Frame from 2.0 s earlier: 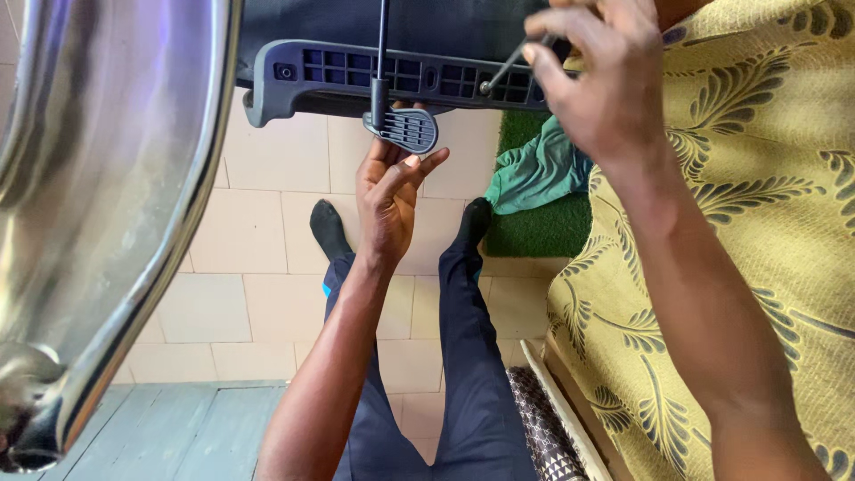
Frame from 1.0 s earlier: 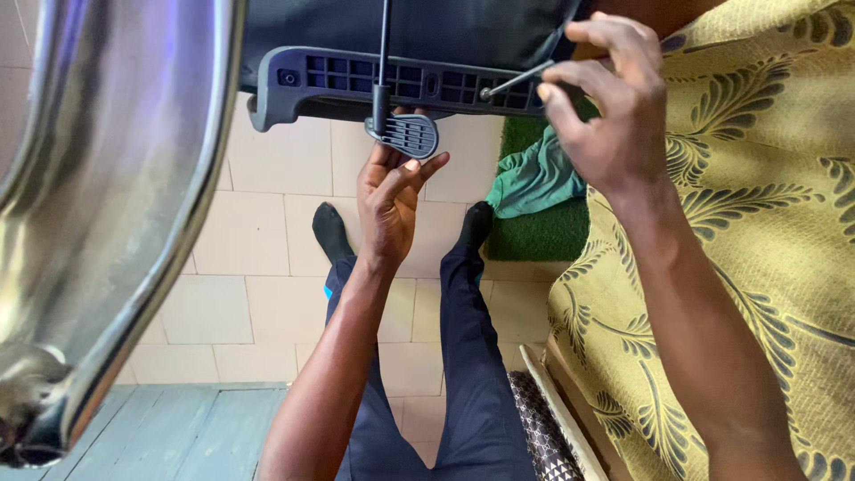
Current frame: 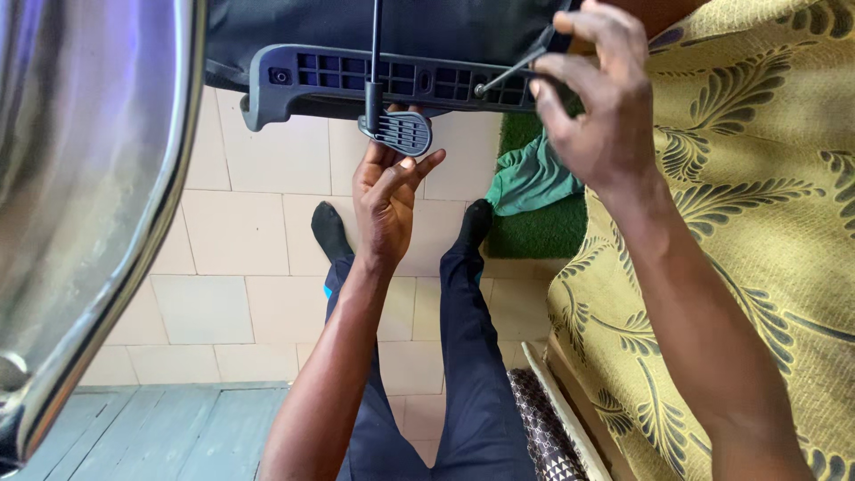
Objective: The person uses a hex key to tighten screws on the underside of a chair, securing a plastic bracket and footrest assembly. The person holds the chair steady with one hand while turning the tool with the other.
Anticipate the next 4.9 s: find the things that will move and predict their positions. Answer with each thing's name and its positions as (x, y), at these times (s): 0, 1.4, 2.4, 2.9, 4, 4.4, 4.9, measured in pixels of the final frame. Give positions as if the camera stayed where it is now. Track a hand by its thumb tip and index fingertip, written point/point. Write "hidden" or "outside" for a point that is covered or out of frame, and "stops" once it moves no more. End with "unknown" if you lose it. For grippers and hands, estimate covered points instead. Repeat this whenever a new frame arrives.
metal hex key: (514, 69) (495, 64) (451, 121) (505, 82) (495, 101) (504, 87) (455, 64)
right hand: (545, 86)/(542, 71) (516, 59)/(523, 35) (464, 120)/(457, 115) (529, 102)/(518, 101) (514, 132)/(485, 122) (512, 99)/(523, 69) (455, 82)/(444, 43)

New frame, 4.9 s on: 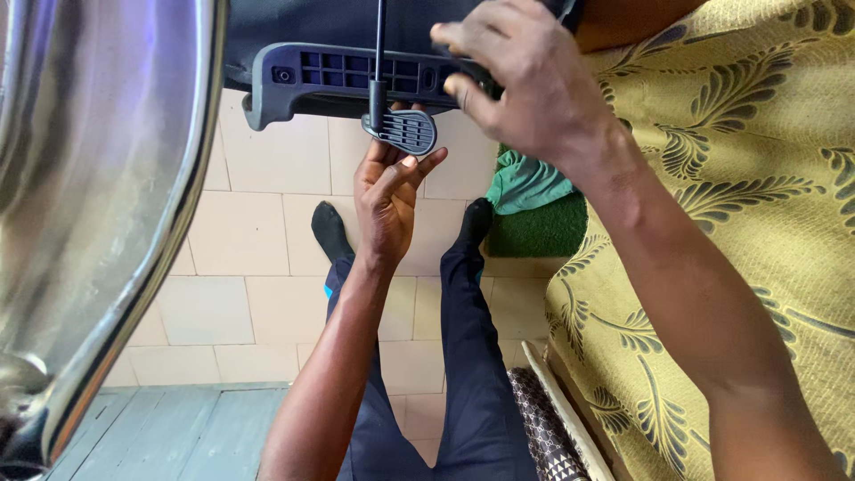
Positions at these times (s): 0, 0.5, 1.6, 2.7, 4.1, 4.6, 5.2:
metal hex key: (458, 61) (496, 100) (483, 105) hidden (501, 68) (498, 41) (475, 48)
left hand: (409, 160)/(402, 109) (408, 161)/(401, 110) (408, 160)/(403, 110) (405, 162)/(402, 113) (480, 162)/(467, 107) (487, 110)/(477, 83) (485, 101)/(480, 96)
right hand: (458, 80)/(447, 41) (505, 129)/(500, 110) (462, 158)/(464, 144) (431, 112)/(410, 98) (521, 62)/(491, 72) (522, 59)/(488, 77) (482, 85)/(504, 39)

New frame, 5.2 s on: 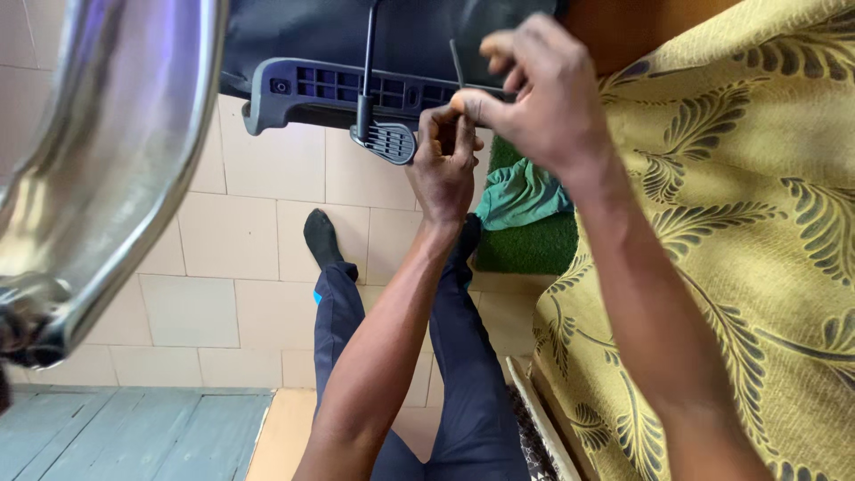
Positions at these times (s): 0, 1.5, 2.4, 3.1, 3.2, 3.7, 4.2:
metal hex key: (457, 65) hidden hidden (483, 66) (448, 91) (492, 122) (467, 46)
left hand: (469, 115)/(465, 109) (470, 116)/(462, 94) (477, 115)/(474, 96) (475, 119)/(473, 105) (476, 120)/(475, 105) (478, 149)/(454, 100) (470, 200)/(470, 169)
right hand: (464, 100)/(483, 59) (481, 101)/(474, 95) (495, 98)/(486, 96) (470, 98)/(483, 90) (475, 101)/(472, 96) (484, 147)/(496, 109) (487, 43)/(464, 39)

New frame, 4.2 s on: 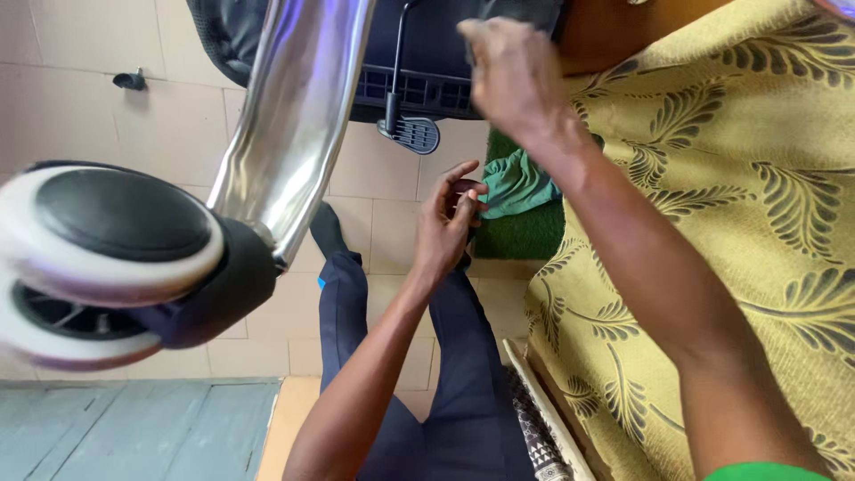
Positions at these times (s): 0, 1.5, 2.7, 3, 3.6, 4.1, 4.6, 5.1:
metal hex key: (469, 51) (480, 107) (499, 108) (493, 110) (502, 105) (521, 80) (541, 112) (437, 137)
left hand: (473, 193)/(472, 164) (430, 221)/(439, 206) (473, 109)/(478, 118) (474, 110)/(475, 120) (476, 111)/(478, 121) (476, 110)/(477, 121) (472, 140)/(469, 135) (399, 194)/(398, 179)
right hand: (488, 48)/(466, 44) (472, 108)/(467, 128) (509, 113)/(502, 111) (502, 114)/(500, 121) (516, 109)/(504, 111) (535, 69)/(530, 83) (542, 127)/(528, 123) (441, 150)/(436, 132)

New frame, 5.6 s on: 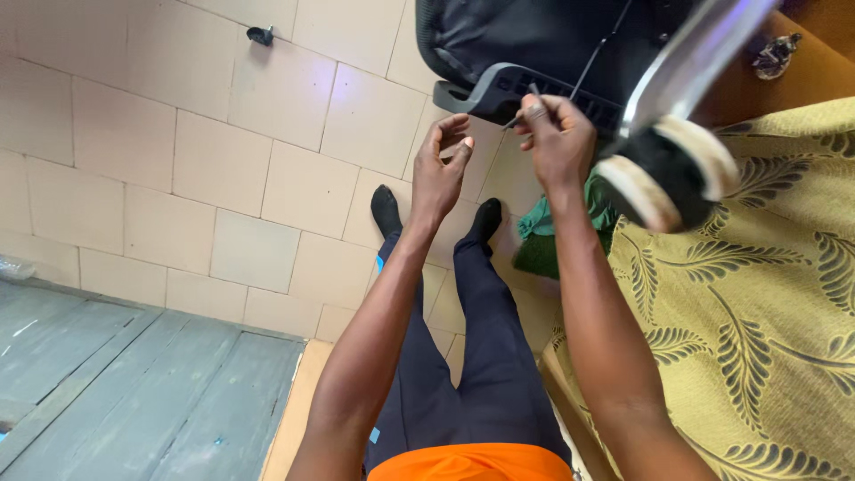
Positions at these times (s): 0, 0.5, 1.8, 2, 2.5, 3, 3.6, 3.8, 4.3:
metal hex key: (522, 112) (519, 97) (579, 120) (604, 142) (635, 200) (630, 217) (495, 117) stops
chrome chair base with casters: (695, 60) (695, 60) (673, 167) (693, 200) (341, 1) stops
left hand: (469, 138)/(465, 115) (472, 137)/(467, 98) (455, 141)/(461, 109) (458, 142)/(465, 115) (461, 143)/(456, 121) stops
right hand: (530, 98)/(525, 104) (523, 98)/(526, 91) (577, 141)/(647, 138) (598, 169)/(669, 160) (621, 218)/(667, 208) (616, 233)/(637, 219) (492, 122)/(501, 116) (488, 119)/(498, 113) (486, 118)/(495, 113)

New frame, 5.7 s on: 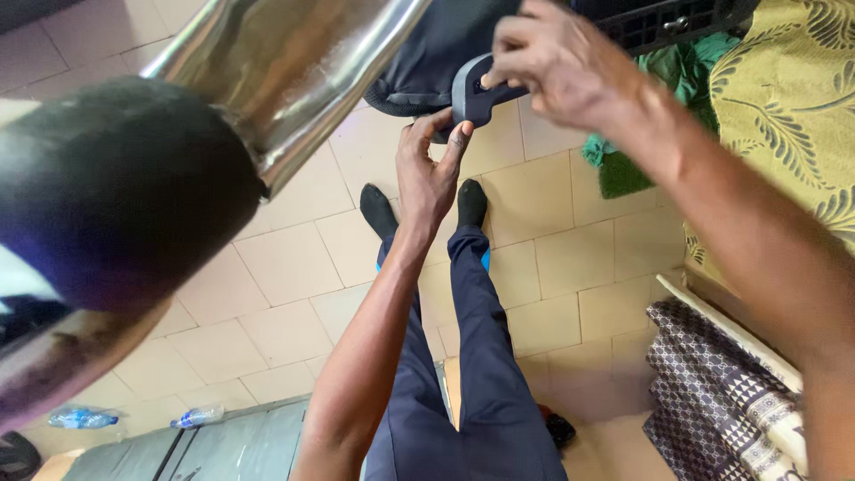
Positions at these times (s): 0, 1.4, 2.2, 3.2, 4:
metal hex key: (492, 73) (460, 131) (480, 59) (480, 125) (513, 102)
dark ribbed plastic bracket: (612, 35) (612, 35) (612, 35) (594, 41) (597, 42)
left hand: (470, 127)/(456, 114) (455, 138)/(449, 118) (466, 131)/(452, 116) (444, 119)/(442, 109) (481, 103)/(483, 87)
right hand: (504, 74)/(489, 75) (444, 136)/(467, 102) (497, 40)/(497, 43) (465, 139)/(487, 87) (536, 107)/(512, 96)

